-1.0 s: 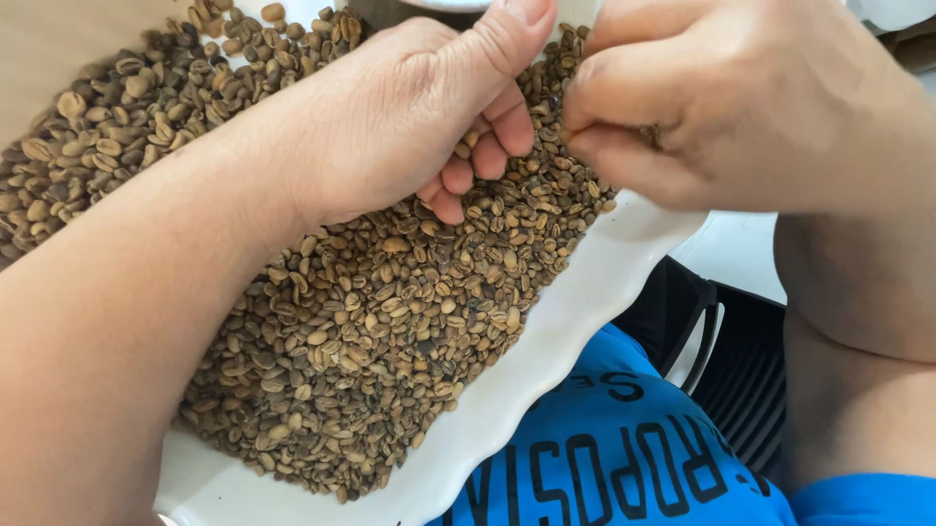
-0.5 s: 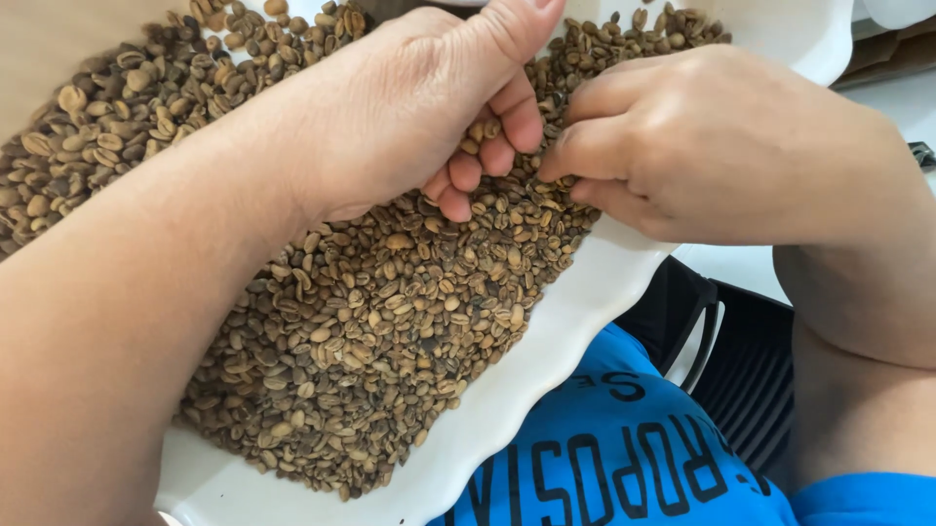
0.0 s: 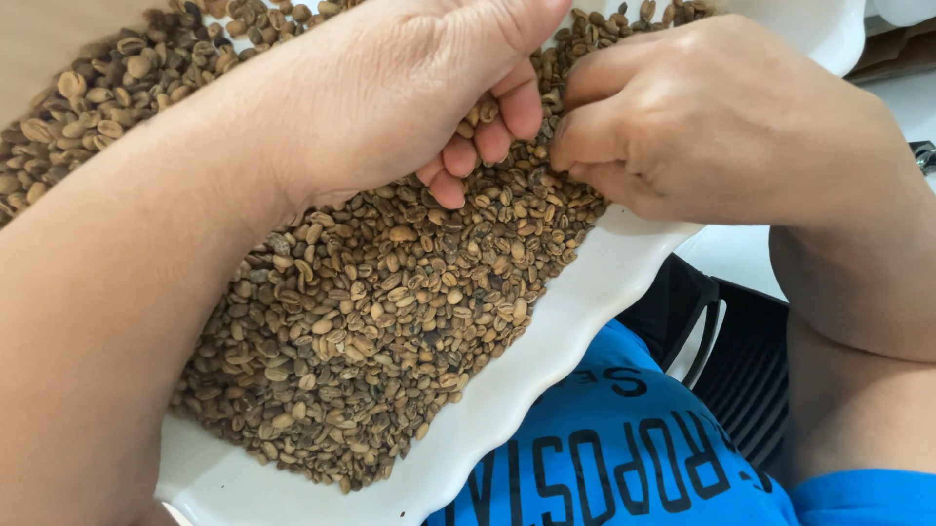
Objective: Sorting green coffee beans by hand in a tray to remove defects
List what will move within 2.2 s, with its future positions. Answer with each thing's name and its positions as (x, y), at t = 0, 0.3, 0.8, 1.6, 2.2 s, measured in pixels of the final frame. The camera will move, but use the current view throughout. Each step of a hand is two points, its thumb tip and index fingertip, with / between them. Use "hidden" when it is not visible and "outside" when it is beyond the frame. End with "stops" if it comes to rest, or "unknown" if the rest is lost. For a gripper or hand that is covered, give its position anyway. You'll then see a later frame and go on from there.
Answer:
handful of green coffee beans: (478, 115) (463, 103) (413, 100) (335, 112) (349, 105)
left hand: outside/(523, 143) (547, 4)/(510, 134) (495, 14)/(464, 127) (409, 57)/(390, 136) (420, 49)/(411, 123)
right hand: (581, 148)/(601, 166) (590, 131)/(589, 151) (619, 114)/(589, 135) (518, 170)/(571, 174) (541, 179)/(555, 190)

